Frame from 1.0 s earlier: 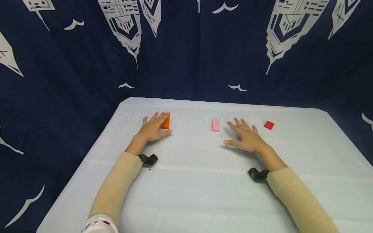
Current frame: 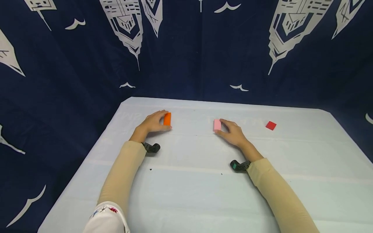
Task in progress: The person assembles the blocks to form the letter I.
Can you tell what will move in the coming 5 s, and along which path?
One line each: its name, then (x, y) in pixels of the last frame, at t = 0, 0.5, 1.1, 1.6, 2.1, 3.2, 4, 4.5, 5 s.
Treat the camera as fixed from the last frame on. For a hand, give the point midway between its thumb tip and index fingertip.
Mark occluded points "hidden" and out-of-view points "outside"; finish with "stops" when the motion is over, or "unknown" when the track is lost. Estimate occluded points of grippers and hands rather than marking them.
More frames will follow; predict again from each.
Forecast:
orange rectangular block: (167, 120) (167, 120) (168, 120) (170, 120) (172, 122) (188, 127) (198, 131) (205, 135) (209, 137)
left hand: (174, 119) (174, 121) (174, 121) (175, 121) (178, 123) (194, 128) (203, 132) (210, 135) (215, 138)

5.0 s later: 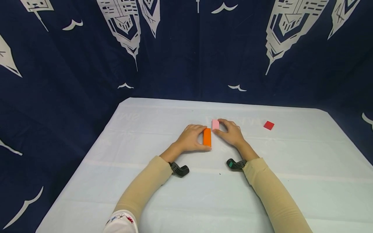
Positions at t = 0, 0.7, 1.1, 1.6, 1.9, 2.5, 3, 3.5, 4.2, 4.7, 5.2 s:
pink rectangular block: (216, 125) (215, 125) (216, 126) (217, 126) (218, 129) (212, 136) (211, 142) (210, 152) (207, 157) stops
right hand: (220, 124) (220, 125) (222, 127) (222, 126) (222, 129) (217, 136) (216, 143) (214, 151) (211, 157) stops

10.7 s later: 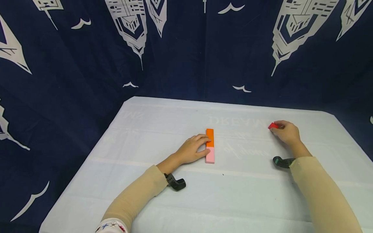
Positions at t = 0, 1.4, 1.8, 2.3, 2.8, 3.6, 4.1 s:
small red square block: (273, 126) (239, 119) (230, 119) (222, 120) (214, 122) (210, 124) hidden
right hand: (278, 126) (243, 118) (234, 118) (226, 119) (217, 122) (214, 123) unknown

